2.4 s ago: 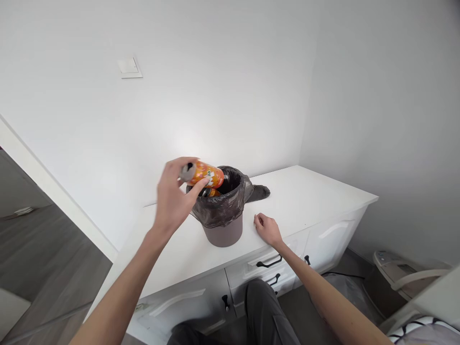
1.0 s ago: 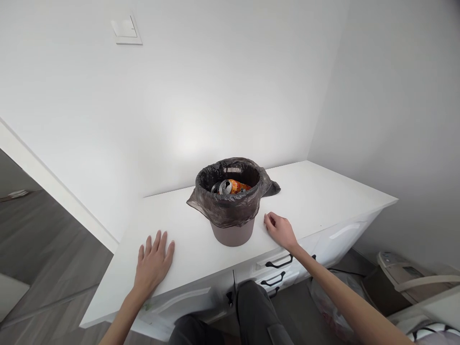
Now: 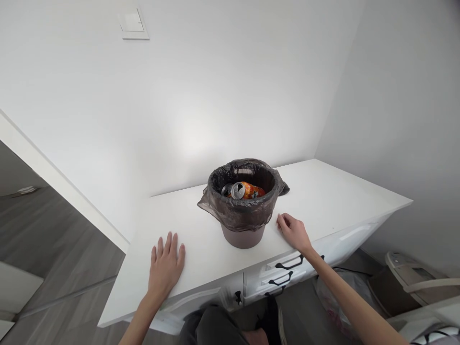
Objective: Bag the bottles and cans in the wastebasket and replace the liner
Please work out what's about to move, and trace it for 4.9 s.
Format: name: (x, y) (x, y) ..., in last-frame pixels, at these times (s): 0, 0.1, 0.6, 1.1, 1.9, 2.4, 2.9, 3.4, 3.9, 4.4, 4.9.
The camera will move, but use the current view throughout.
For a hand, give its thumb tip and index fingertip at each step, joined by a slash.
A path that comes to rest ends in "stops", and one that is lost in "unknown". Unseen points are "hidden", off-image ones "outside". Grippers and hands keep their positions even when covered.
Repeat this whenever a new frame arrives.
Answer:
filled dark trash bag: (241, 199) (241, 199) (241, 199) (241, 197) (248, 170) (242, 184) (239, 183) (242, 181) (243, 179) (241, 177) (244, 181)
left hand: (182, 250)/(175, 235) (182, 250)/(175, 235) (185, 247)/(185, 237) (197, 184)/(202, 191) (161, 167)/(146, 169) (159, 194)/(163, 200) (203, 167)/(208, 171) (193, 159)/(188, 156) (199, 160)/(190, 156) (198, 156)/(193, 155) (246, 148)/(229, 146)
right hand: (277, 215)/(280, 227) (277, 215)/(279, 227) (277, 210)/(276, 221) (275, 165)/(272, 172) (326, 156)/(338, 160) (327, 195)/(324, 199) unknown

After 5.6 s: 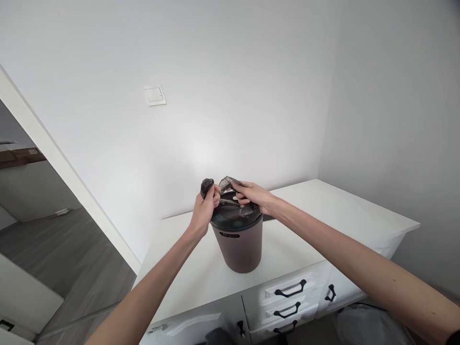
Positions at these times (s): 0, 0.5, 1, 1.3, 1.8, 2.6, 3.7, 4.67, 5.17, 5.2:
filled dark trash bag: (236, 209) (230, 208) (233, 206) (238, 206) (242, 210) (244, 209) (234, 218) (283, 203) (304, 196) (305, 196)
left hand: (216, 180)/(220, 192) (219, 188)/(227, 194) (232, 201)/(204, 177) (236, 207)/(233, 196) (235, 203)/(236, 206) (238, 194)/(242, 208) (220, 190)/(218, 196) (184, 233)/(185, 235) (169, 264)/(172, 268) (170, 265)/(173, 269)
right hand: (227, 182)/(230, 190) (220, 213)/(216, 202) (223, 186)/(220, 192) (224, 182)/(230, 188) (241, 185)/(244, 198) (247, 195)/(245, 189) (260, 232)/(247, 230) unknown

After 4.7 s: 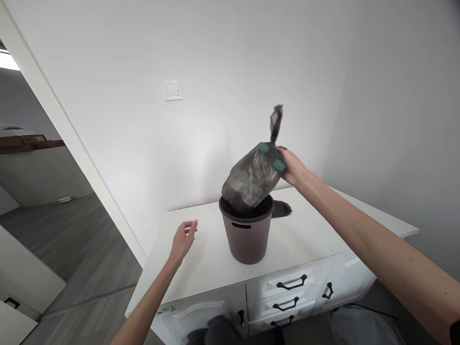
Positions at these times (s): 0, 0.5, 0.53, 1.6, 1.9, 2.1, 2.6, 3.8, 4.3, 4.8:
mauve plastic wastebasket: (247, 233) (247, 233) (247, 233) (247, 233) (247, 233) (247, 233) (247, 233) (247, 233) (235, 222) (227, 220)
filled dark trash bag: (293, 196) (311, 193) (312, 192) (309, 214) (309, 214) (309, 214) hidden (311, 214) stops
left hand: (196, 220)/(195, 223) (180, 248)/(181, 254) (181, 249)/(182, 255) (191, 253)/(191, 258) (190, 253)/(190, 259) stops

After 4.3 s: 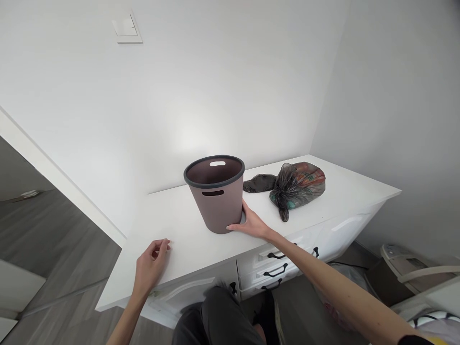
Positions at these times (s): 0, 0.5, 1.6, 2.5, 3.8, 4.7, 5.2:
empty dark bin liner: (260, 183) (260, 183) (260, 183) (262, 288) (225, 276) (227, 291) outside
left hand: (168, 240)/(169, 246) (168, 240)/(169, 247) (168, 239)/(169, 247) (206, 268)/(203, 253) (152, 271)/(161, 264) (198, 298)/(194, 280) (216, 293)/(211, 324)
right hand: (229, 228)/(238, 192) (236, 219)/(235, 199) (241, 202)/(246, 197) (272, 284)/(256, 281) (282, 252)/(264, 245) (286, 275)/(268, 248) outside/(225, 292)

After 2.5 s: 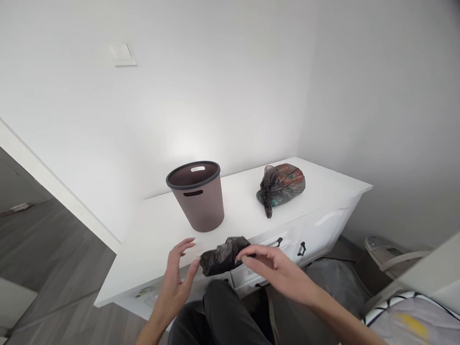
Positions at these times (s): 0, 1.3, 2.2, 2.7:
empty dark bin liner: (224, 256) (205, 257) (200, 257) (183, 288)
left hand: (193, 258)/(193, 248) (146, 260)/(154, 257) (182, 273)/(180, 262) (195, 267)/(192, 293)
right hand: (243, 263)/(233, 264) (249, 237)/(242, 236) (250, 252)/(241, 236) (214, 308)/(201, 266)

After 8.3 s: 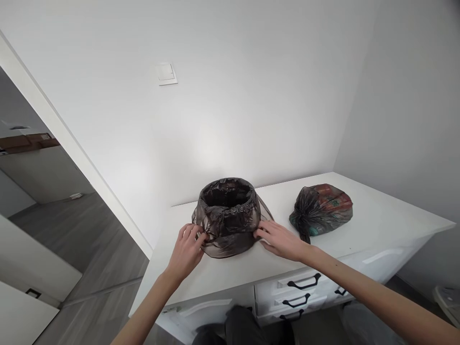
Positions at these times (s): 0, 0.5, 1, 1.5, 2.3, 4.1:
mauve plastic wastebasket: (229, 224) (229, 224) (229, 224) (229, 224) (229, 223) (281, 187)
empty dark bin liner: (229, 217) (230, 219) (229, 222) (224, 221) (227, 220) (278, 179)
left hand: (199, 241)/(207, 239) (194, 261)/(190, 243) (193, 263)/(191, 251) (191, 260)/(189, 247) (210, 260)/(211, 245) (202, 265)/(204, 257)
right hand: (266, 238)/(258, 239) (249, 207)/(237, 203) (231, 217)/(222, 219) (217, 206)/(215, 206) (221, 227)/(226, 215) (274, 177)/(273, 164)

